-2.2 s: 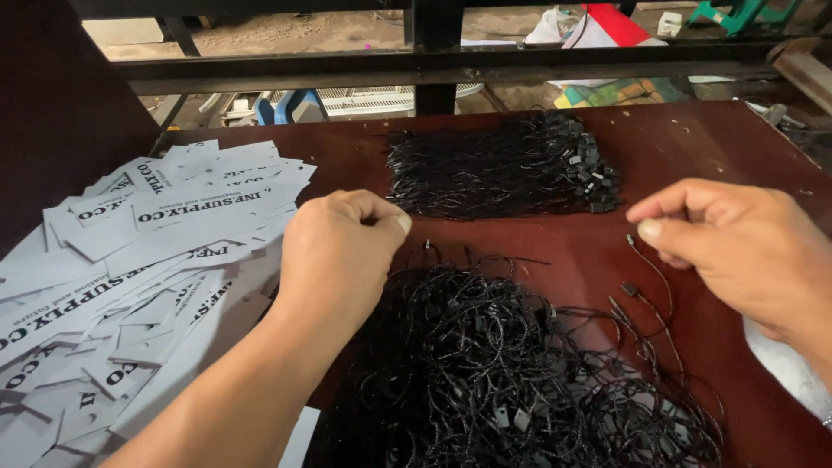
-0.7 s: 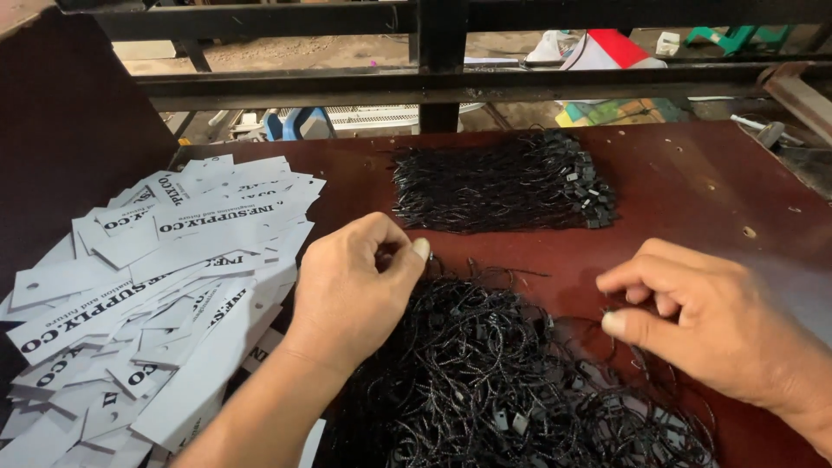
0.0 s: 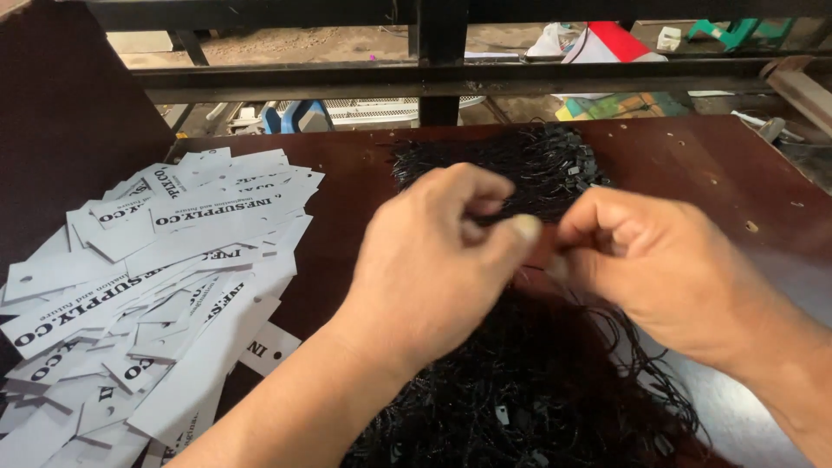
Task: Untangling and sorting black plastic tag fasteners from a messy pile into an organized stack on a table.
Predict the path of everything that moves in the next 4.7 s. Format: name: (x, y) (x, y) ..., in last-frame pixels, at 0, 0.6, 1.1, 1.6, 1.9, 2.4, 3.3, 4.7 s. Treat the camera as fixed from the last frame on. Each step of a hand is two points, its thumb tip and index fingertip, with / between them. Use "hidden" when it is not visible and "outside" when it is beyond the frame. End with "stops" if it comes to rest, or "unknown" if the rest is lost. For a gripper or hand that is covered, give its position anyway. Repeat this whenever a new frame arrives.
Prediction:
black plastic tag fastener: (549, 260) (545, 202) (519, 217) (507, 199) (507, 195) hidden hidden hidden
black plastic tag fastener: hidden hidden hidden hidden hidden hidden (531, 283) (586, 278)
left hand: (526, 222)/(507, 198) (490, 210)/(480, 225) (401, 217)/(400, 242) (403, 201)/(401, 217) (399, 198)/(402, 205) (479, 311)/(459, 291) (471, 281)/(456, 296) (489, 276)/(467, 231)
right hand: (545, 265)/(552, 264) (619, 194)/(606, 194) (639, 210)/(626, 221) (607, 194)/(605, 202) (615, 192)/(608, 200) (615, 207)/(608, 201) (550, 287)/(561, 304) (583, 263)/(576, 246)

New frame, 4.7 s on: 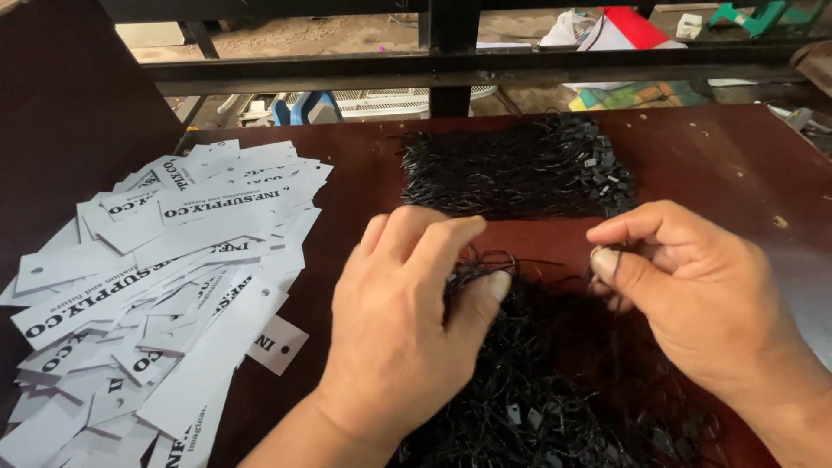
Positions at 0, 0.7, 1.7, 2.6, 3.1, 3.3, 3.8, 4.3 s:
black plastic tag fastener: (601, 276) (573, 268) (527, 270) (541, 214) (572, 243) (571, 255) (529, 194) (514, 176)
left hand: (499, 274)/(476, 226) (557, 272)/(532, 295) (518, 282)/(511, 308) (435, 220)/(422, 268) (424, 296)/(444, 313) (480, 297)/(464, 348) (413, 200)/(392, 233) (406, 179)/(412, 186)
right hand: (598, 260)/(591, 242) (569, 263)/(565, 246) (533, 306)/(525, 270) (669, 198)/(662, 205) (664, 198)/(663, 205) (664, 194)/(659, 202) (658, 187)/(648, 189) (621, 168)/(616, 163)

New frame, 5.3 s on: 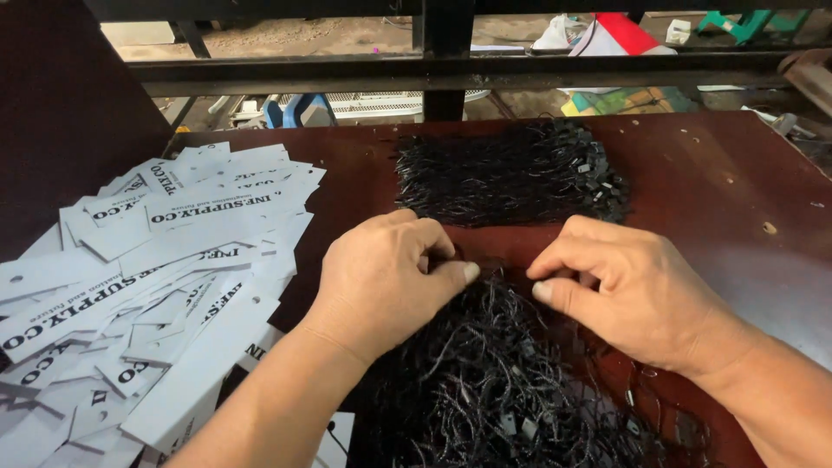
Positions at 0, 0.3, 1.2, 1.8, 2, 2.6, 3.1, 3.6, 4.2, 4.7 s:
black plastic tag fastener: hidden (512, 267) (517, 223) (571, 196) (541, 225) (538, 208) (517, 183) (514, 174) hidden hidden
black plastic tag fastener: hidden hidden hidden hidden hidden hidden hidden hidden (530, 290) (546, 282)
left hand: (472, 265)/(446, 272) (457, 255)/(439, 275) (466, 204)/(462, 201) (479, 237)/(483, 274) (466, 238)/(434, 174) (421, 219)/(428, 242) (412, 186)/(406, 206) (414, 180)/(413, 195) (479, 282)/(457, 291) (460, 250)/(440, 272)
right hand: (540, 289)/(536, 282) (549, 262)/(565, 276) (570, 244)/(559, 227) (685, 164)/(684, 158) (622, 212)/(609, 194) (642, 196)/(642, 199) (632, 173)/(624, 184) (618, 163)/(607, 162) (552, 294)/(558, 302) (576, 271)/(583, 274)

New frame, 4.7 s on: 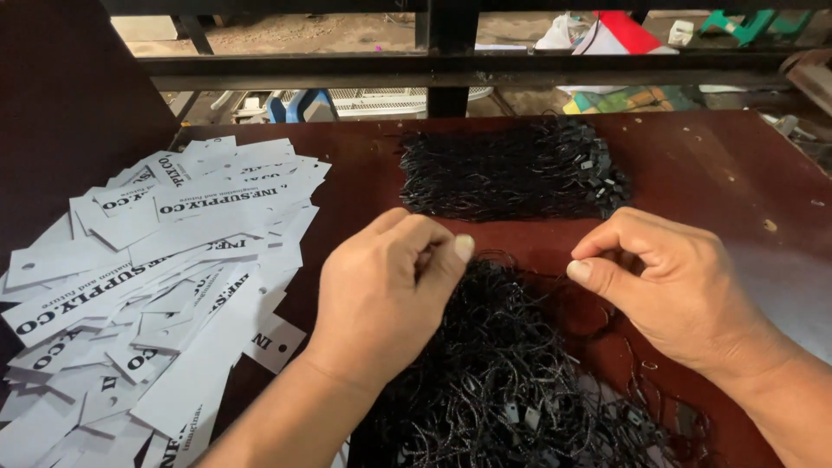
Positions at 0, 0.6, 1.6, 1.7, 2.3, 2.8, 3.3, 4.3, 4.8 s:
black plastic tag fastener: (546, 276) (560, 242) (524, 203) (524, 195) (510, 169) (512, 167) hidden hidden hidden
left hand: (463, 242)/(443, 265) (562, 278)/(590, 238) (407, 196)/(387, 231) (406, 188)/(390, 218) (394, 176)/(402, 189) (398, 179)/(402, 184) (455, 274)/(422, 277) (429, 252)/(416, 269) (424, 227)/(417, 247)
right hand: (576, 265)/(583, 268) (574, 246)/(566, 227) (644, 194)/(640, 198) (644, 187)/(637, 191) (626, 161)/(615, 163) (629, 155)/(615, 153) (549, 298)/(546, 290) (585, 269)/(569, 271) (562, 270)/(549, 257)

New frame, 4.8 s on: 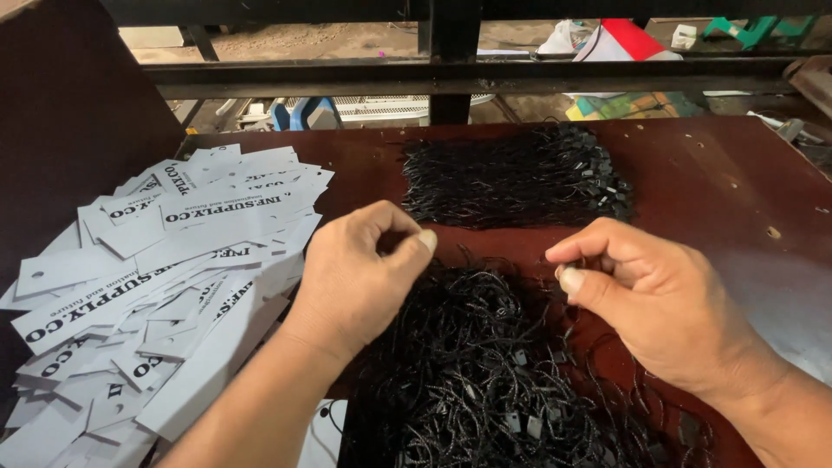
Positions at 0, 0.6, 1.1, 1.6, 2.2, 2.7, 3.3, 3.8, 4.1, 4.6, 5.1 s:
black plastic tag fastener: (551, 279) (569, 272) (553, 265) (556, 275) (576, 237) (522, 215) (514, 174) hidden hidden hidden hidden
left hand: (427, 236)/(420, 255) (574, 284)/(562, 275) (538, 261)/(530, 274) (553, 271)/(548, 296) (523, 251)/(522, 280) (401, 216)/(396, 240) (416, 180)/(419, 191) (392, 187)/(397, 189) (504, 285)/(460, 302) (479, 299)/(454, 307) (475, 295)/(455, 309)
right hand: (565, 279)/(551, 266) (561, 284)/(577, 272) (571, 259)/(558, 238) (570, 276)/(564, 269) (646, 210)/(659, 213) (637, 207)/(640, 206) (615, 170)/(610, 166) (642, 174)/(642, 161) (549, 346)/(545, 319) (590, 275)/(591, 289) (587, 289)/(579, 289)

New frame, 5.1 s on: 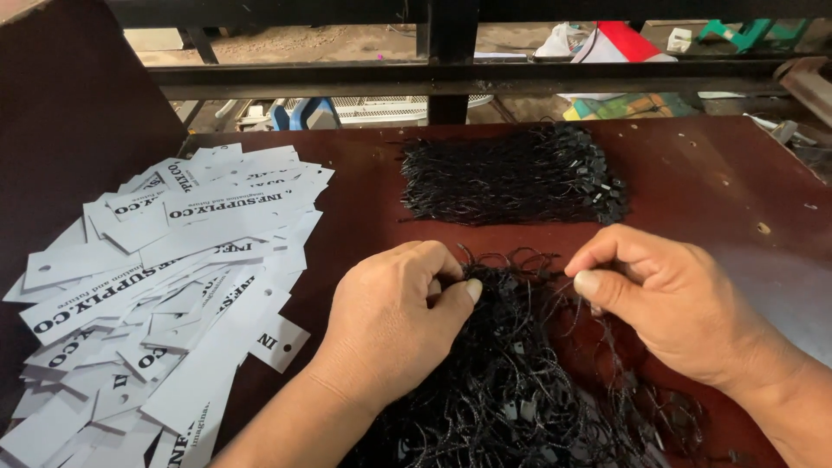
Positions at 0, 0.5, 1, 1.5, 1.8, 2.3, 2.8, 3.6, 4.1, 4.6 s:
black plastic tag fastener: (559, 302) (580, 287) (562, 253) (557, 231) (551, 261) (547, 257) (518, 221) (511, 198) (509, 169) hidden
left hand: (470, 287)/(451, 301) (469, 282)/(452, 296) (603, 259)/(541, 176) (485, 241)/(492, 267) (542, 253)/(535, 298) (546, 232)/(545, 276) (422, 193)/(438, 226) (401, 196)/(396, 219) (411, 169)/(411, 182) (394, 158)/(390, 154)
right hand: (581, 282)/(573, 281) (625, 236)/(615, 230) (564, 236)/(554, 216) (639, 206)/(627, 202) (580, 293)/(538, 227) (584, 299)/(550, 234) (617, 244)/(595, 266) (626, 192)/(624, 206) (611, 162)/(604, 165) (633, 156)/(623, 146)

